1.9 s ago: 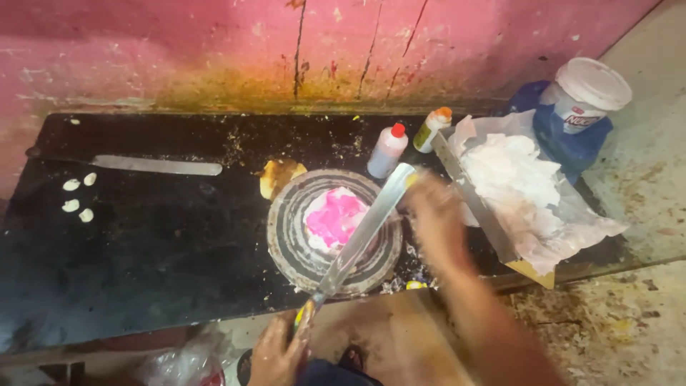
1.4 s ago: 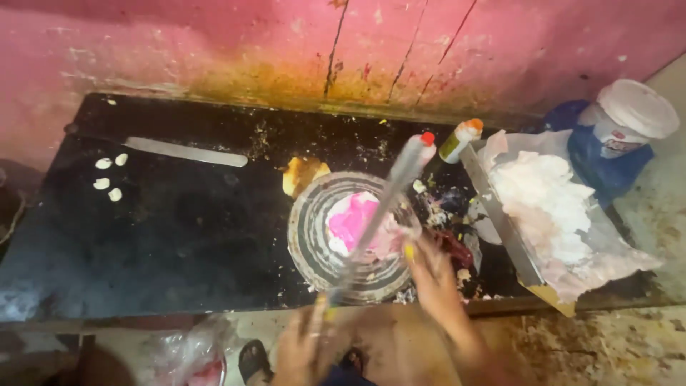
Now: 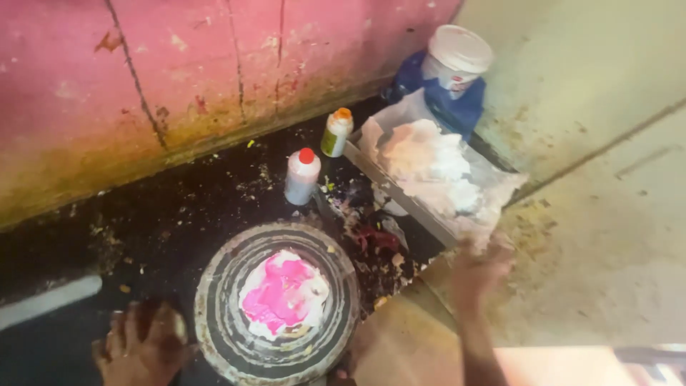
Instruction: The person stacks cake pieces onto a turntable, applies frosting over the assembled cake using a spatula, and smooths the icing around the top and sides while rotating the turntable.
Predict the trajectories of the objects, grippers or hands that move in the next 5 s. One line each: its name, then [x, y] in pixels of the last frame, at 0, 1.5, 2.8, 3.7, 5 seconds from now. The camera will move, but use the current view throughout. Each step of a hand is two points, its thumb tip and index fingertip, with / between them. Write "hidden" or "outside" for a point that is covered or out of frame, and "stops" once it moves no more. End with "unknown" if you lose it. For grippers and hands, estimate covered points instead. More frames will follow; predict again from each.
paper-lined metal tray of white frosting: [431, 174] [43, 317] [48, 300] stops
round yellow sponge layer with brown stripe: [171, 327] outside outside [447, 163] [421, 137]
left hand: [197, 344]/[164, 303] outside outside [418, 207]/[412, 202] [416, 123]/[405, 139]
right hand: [467, 235]/[491, 235] [148, 294]/[139, 296] outside [441, 164]/[428, 152] [409, 147]/[403, 125]

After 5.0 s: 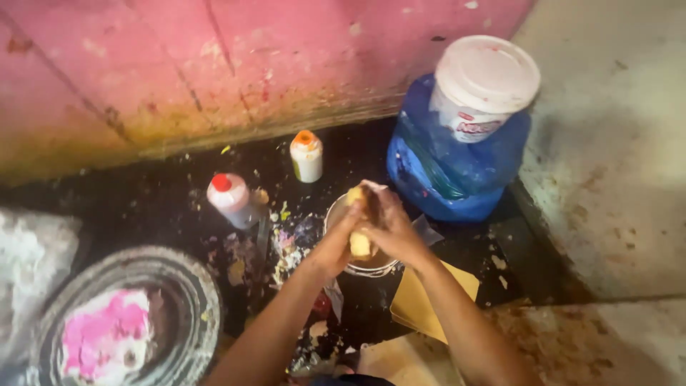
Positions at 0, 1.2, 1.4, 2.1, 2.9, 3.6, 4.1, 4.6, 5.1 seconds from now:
round yellow sponge layer with brown stripe: [359, 223] [342, 228] [347, 223] [361, 207] [292, 208] [95, 333] [101, 347] [87, 355] [96, 349]
left hand: [358, 202]/[368, 201] [355, 258]/[366, 213] [360, 236]/[352, 199] [356, 187]/[358, 167] [284, 217]/[284, 197] outside/[24, 338] [24, 365]/[25, 358] outside outside/[47, 337]
right hand: [353, 223]/[365, 183] [463, 304]/[457, 278] [460, 299]/[456, 276] [374, 197]/[361, 188] [307, 201]/[302, 195] [136, 306]/[135, 280] [137, 318]/[126, 291] [137, 328]/[116, 299] [124, 333]/[104, 310]

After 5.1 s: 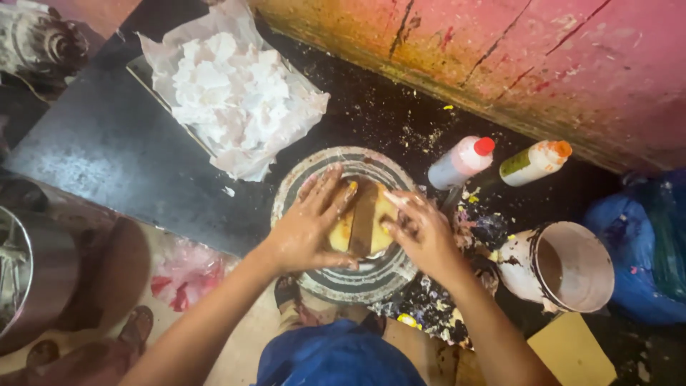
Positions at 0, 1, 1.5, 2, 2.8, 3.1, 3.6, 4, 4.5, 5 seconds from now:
long metal spatula with yellow and black handle: [449, 206] [449, 206] hidden hidden [436, 244] [442, 265] [453, 338] [415, 376] outside [435, 305]
paper-lined metal tray of white frosting: [230, 94] [235, 89] [235, 83] [389, 173] [598, 301] [626, 325] stops
left hand: [354, 264]/[352, 185] [213, 137]/[186, 141] [211, 135]/[201, 145] [305, 240]/[288, 222] [421, 305]/[419, 276] [438, 310]/[432, 280] outside/[403, 377] [413, 344]/[422, 348] [351, 322]/[352, 327] [259, 233]/[269, 243]
right hand: [389, 223]/[387, 194] [419, 262]/[417, 233] [476, 327]/[480, 301] [612, 376]/[616, 344] outside outside [437, 376]/[436, 356] outside outside [449, 358]/[443, 338]

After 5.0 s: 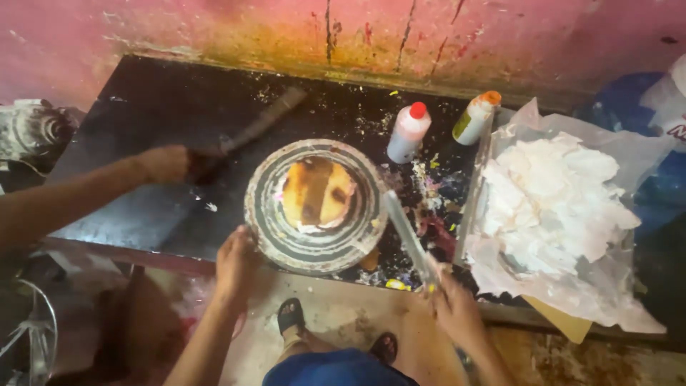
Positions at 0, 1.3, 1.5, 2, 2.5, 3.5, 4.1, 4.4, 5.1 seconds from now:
long metal spatula with yellow and black handle: [418, 255] [433, 230] [356, 197] [303, 179] [310, 160] [320, 170] [327, 185] [322, 172] [310, 164]
round metal cake turntable: [316, 206] [316, 200] [322, 202] [335, 197] [329, 192] [324, 191] [327, 194] [326, 193] [318, 192]
left hand: [243, 226]/[255, 235] [278, 253]/[287, 253] [267, 243]/[282, 238] [303, 254]/[314, 241] [293, 235]/[303, 232] [294, 236]/[307, 232] [295, 234]/[306, 229] [294, 225]/[303, 219] [296, 237]/[309, 230]
right hand: [434, 291]/[427, 277] [457, 281]/[452, 256] [390, 214]/[345, 190] [311, 179]/[285, 168] [329, 154]/[309, 149] [347, 162]/[323, 157] [369, 172]/[351, 171] [351, 162]/[339, 151] [323, 154]/[313, 144]

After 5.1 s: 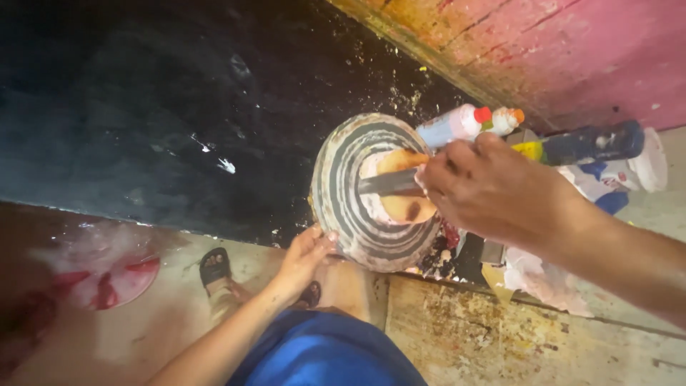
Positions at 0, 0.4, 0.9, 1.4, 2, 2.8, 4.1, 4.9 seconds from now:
long metal spatula with yellow and black handle: [422, 178] [418, 182] [466, 289] [418, 258] [408, 294] [440, 326] [417, 326] [513, 279]
round metal cake turntable: [376, 192] [376, 191] [386, 207] [395, 215] [397, 221] stops
left hand: [332, 234]/[339, 224] [320, 227]/[329, 221] [312, 217]/[317, 207] [320, 277]/[320, 261] [379, 318]/[379, 307] [368, 269]/[366, 268] [314, 283]/[313, 277] [271, 228]/[278, 224]
right hand: [465, 183]/[450, 165] [462, 189]/[430, 160] [507, 317]/[501, 304] [424, 290]/[422, 278] [418, 329]/[415, 310] [440, 361]/[441, 354] [416, 347]/[417, 324] [518, 289]/[516, 272]

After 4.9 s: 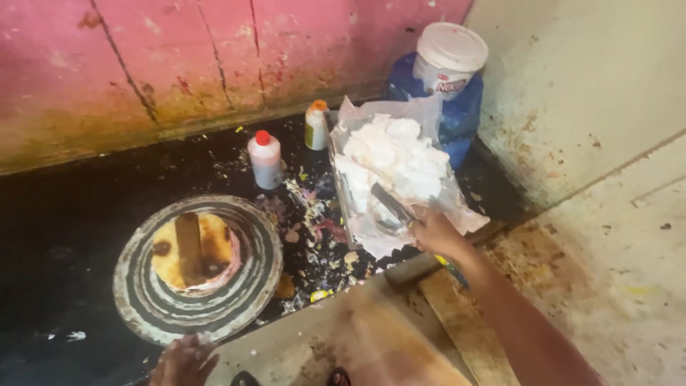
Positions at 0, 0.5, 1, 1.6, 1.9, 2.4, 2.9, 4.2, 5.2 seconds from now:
long metal spatula with yellow and black handle: [407, 218] [383, 193] [287, 256] [255, 271] [259, 279] [280, 263] [259, 285] [280, 295] [293, 247]
left hand: [170, 340]/[187, 329] [197, 356]/[209, 345] [181, 338]/[173, 332] [184, 284]/[165, 246] [159, 280]/[123, 250] [181, 338]/[189, 333] [189, 338]/[205, 337] [150, 328]/[142, 318] [172, 335]/[182, 332]
right hand: [414, 224]/[409, 209] [400, 207]/[398, 191] [311, 274]/[303, 262] [299, 292]/[286, 282] [303, 304]/[289, 293] [320, 309]/[309, 294] [303, 310]/[294, 298] [317, 331]/[302, 317] [329, 284]/[321, 273]

